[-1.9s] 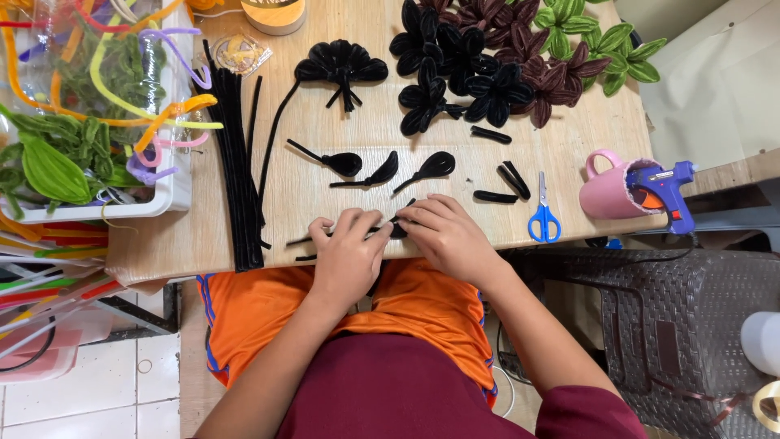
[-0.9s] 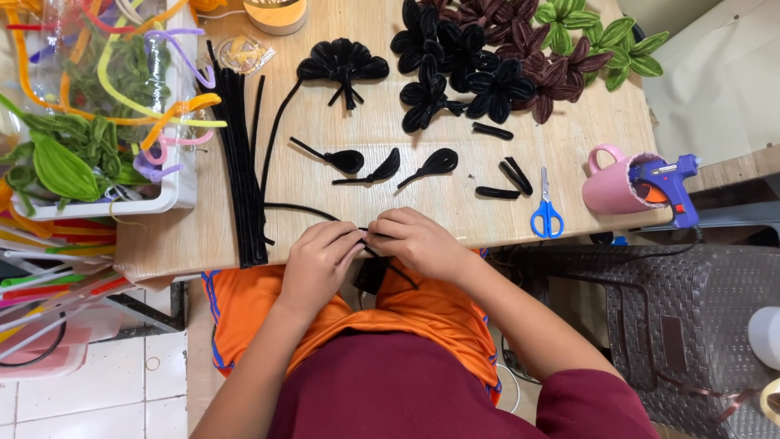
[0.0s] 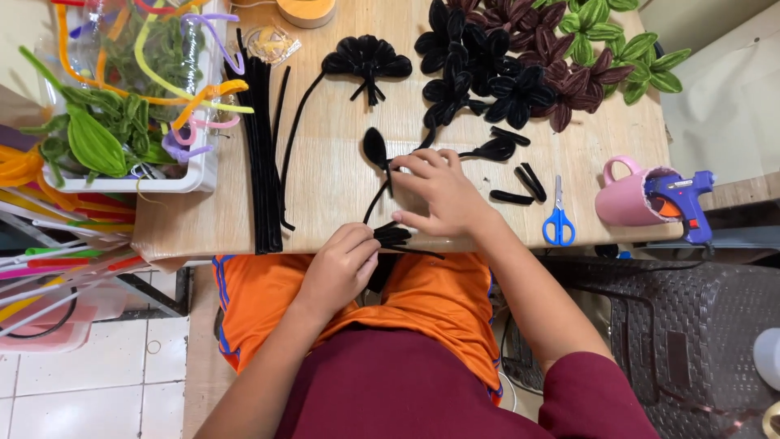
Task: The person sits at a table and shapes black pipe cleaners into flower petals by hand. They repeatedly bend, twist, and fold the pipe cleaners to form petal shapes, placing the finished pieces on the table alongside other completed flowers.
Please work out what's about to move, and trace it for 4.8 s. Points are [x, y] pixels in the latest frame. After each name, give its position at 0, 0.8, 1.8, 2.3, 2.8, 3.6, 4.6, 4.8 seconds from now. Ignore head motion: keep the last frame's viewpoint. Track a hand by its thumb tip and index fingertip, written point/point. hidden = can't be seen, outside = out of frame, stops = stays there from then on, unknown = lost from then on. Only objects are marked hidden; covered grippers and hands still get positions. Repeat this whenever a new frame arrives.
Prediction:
black pipe cleaner petal with stem: [388, 235] [377, 216] [375, 217] [374, 217] [373, 216] [381, 240] [426, 250] [427, 229]
left hand: [375, 247]/[379, 249] [361, 226]/[369, 209] [394, 263]/[391, 206] [387, 270]/[390, 208] [386, 266]/[390, 206] [392, 234]/[408, 239] [422, 252]/[413, 261] [434, 236]/[439, 252]
right hand: [394, 218]/[389, 181] [387, 227]/[384, 206] [421, 210]/[413, 214] [396, 235]/[395, 213] [396, 219]/[399, 222] [406, 233]/[406, 235] [431, 230]/[445, 228] [442, 234]/[446, 234]

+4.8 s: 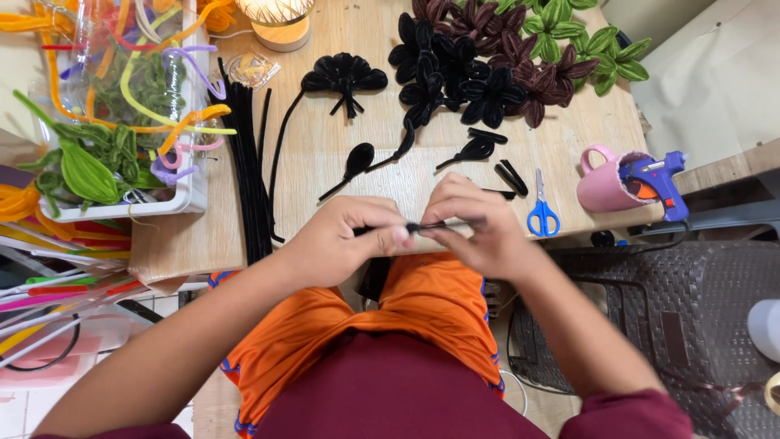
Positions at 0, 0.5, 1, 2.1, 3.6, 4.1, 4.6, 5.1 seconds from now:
black pipe cleaner petal with stem: [403, 228] [401, 252] [406, 219] [401, 265] [406, 220] [391, 220] [419, 241] [412, 241]
left hand: [410, 234]/[416, 248] [404, 251]/[410, 265] [388, 234]/[399, 222] [402, 271]/[410, 291] [428, 259]/[422, 224] [403, 232]/[409, 228] [419, 255]/[427, 274] [409, 253]/[417, 264]
right hand: [418, 232]/[422, 231] [411, 230]/[410, 235] [409, 224]/[404, 229] [439, 227]/[433, 218] [429, 236]/[439, 233] [428, 241]/[434, 238] [406, 241]/[394, 234] [398, 241]/[381, 227]

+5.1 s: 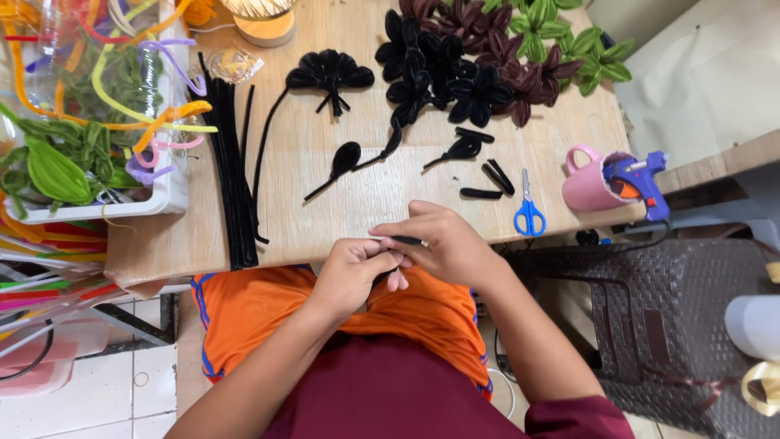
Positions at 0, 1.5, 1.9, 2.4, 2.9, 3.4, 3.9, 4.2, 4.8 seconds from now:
black pipe cleaner petal with stem: [402, 243] [374, 120] [366, 121] stops
long black pipe cleaner: [260, 160] [260, 160] [260, 160] [265, 159] [283, 144] [347, 188] [413, 209] [409, 209] [412, 241]
left hand: [400, 255]/[407, 266] [380, 166]/[381, 140] [281, 161]/[268, 137] [268, 176]/[256, 174] [285, 166]/[286, 156] [328, 156]/[344, 159] [407, 219]/[412, 222] [402, 223]/[408, 228] [411, 205]/[419, 187]
right hand: [389, 243]/[371, 229] [422, 220]/[418, 217] [423, 219]/[417, 218] [421, 217]/[415, 219] [389, 244]/[390, 220] [395, 272]/[377, 268] [428, 177]/[422, 155] [426, 184]/[425, 156] [400, 218]/[387, 207]

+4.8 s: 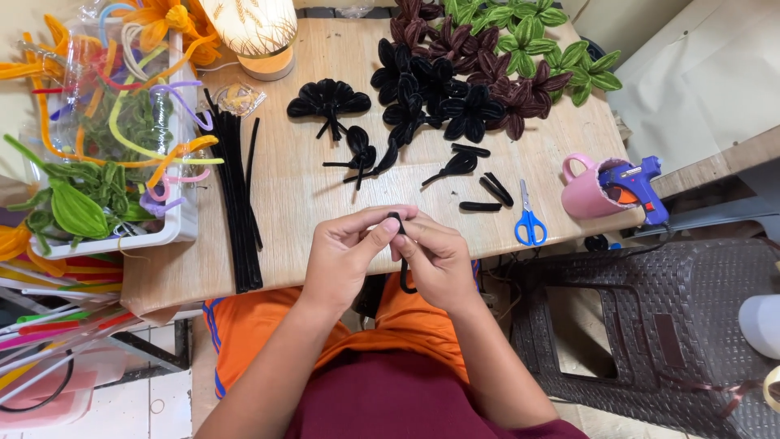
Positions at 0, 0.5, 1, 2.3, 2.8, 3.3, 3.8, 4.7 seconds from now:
long black pipe cleaner: [403, 256] [405, 251] [385, 251] [389, 245] [368, 247] [350, 255] [406, 234] [400, 274]
short folded black pipe cleaner: [480, 206] [480, 206] [480, 206] [480, 206] [480, 206] [476, 208] [441, 222] [440, 246]
left hand: [401, 221]/[408, 204] [395, 220]/[397, 211] [388, 217]/[399, 208] [388, 227]/[417, 231] [350, 194]/[366, 211] [331, 211]/[356, 214] [411, 231]/[431, 233] [399, 220]/[410, 216]
right hand: [392, 234]/[379, 224] [390, 235]/[379, 247] [403, 236]/[387, 252] [400, 249]/[391, 279] [380, 289]/[398, 304] [477, 214]/[478, 194] [451, 219]/[448, 215] [442, 240]/[440, 241]

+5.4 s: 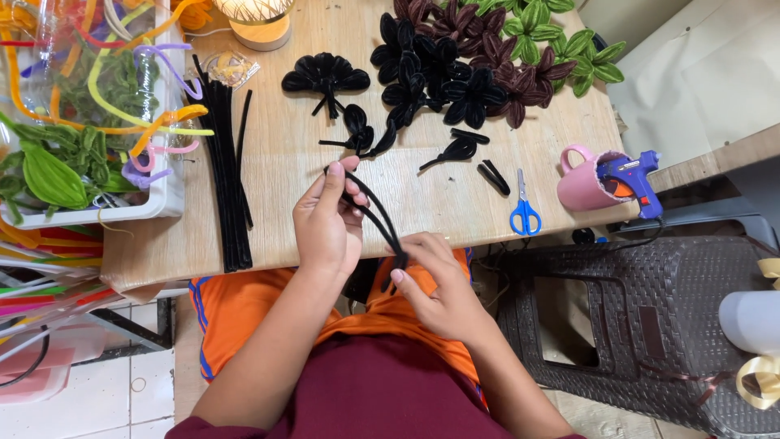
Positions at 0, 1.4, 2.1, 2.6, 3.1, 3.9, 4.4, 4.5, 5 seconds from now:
long black pipe cleaner: [378, 216] [346, 231] [413, 262] [412, 243] [420, 242] [388, 213] [394, 217] [384, 213] [375, 212]
short folded black pipe cleaner: [396, 268] [354, 284] [390, 304] [414, 297] [434, 308] [386, 282] [411, 295] [394, 286] hidden
short folded black pipe cleaner: [470, 135] [490, 132] [452, 213] [418, 235] [427, 236] [398, 269] [418, 282] [405, 275] hidden
left hand: [337, 165]/[354, 158] [329, 183]/[346, 181] [424, 212]/[437, 215] [401, 188]/[414, 186] [394, 184]/[410, 179] [343, 160]/[363, 152] [341, 161]/[362, 156] [336, 159]/[358, 154] [340, 144]/[362, 145]
right hand: [394, 270]/[386, 254] [486, 133]/[483, 129] [459, 205]/[455, 203] [432, 228]/[422, 223] [432, 237]/[424, 219] [421, 260]/[400, 285] [443, 247]/[382, 251] [438, 256]/[382, 263] [406, 266]/[386, 284]

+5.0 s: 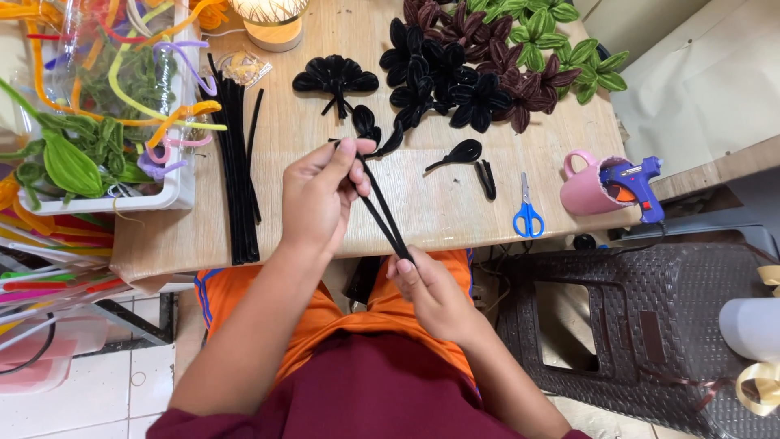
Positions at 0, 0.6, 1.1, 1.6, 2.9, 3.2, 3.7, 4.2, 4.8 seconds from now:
long black pipe cleaner: [379, 207] [407, 204] [428, 265] [395, 223] [379, 216] [379, 214] [374, 213] [365, 212] [345, 207]
short folded black pipe cleaner: hidden hidden hidden hidden [393, 257] [387, 256] [392, 255] [388, 247] [373, 227]
short folded black pipe cleaner: hidden hidden hidden hidden [397, 255] [392, 254] [397, 254] [392, 247] [379, 225]
left hand: [347, 140]/[368, 141] [427, 236]/[422, 224] [441, 290]/[444, 292] [408, 237]/[409, 243] [387, 227]/[388, 223] [385, 227]/[388, 222] [381, 223]/[383, 218] [375, 218]/[376, 215] [354, 208]/[352, 209]
right hand: [408, 262]/[387, 278] [425, 242]/[415, 248] [443, 295]/[459, 328] [412, 247]/[398, 264] [395, 253]/[396, 247] [398, 250]/[393, 248] [397, 239]/[393, 237] [390, 230]/[383, 227] [372, 224]/[362, 223]

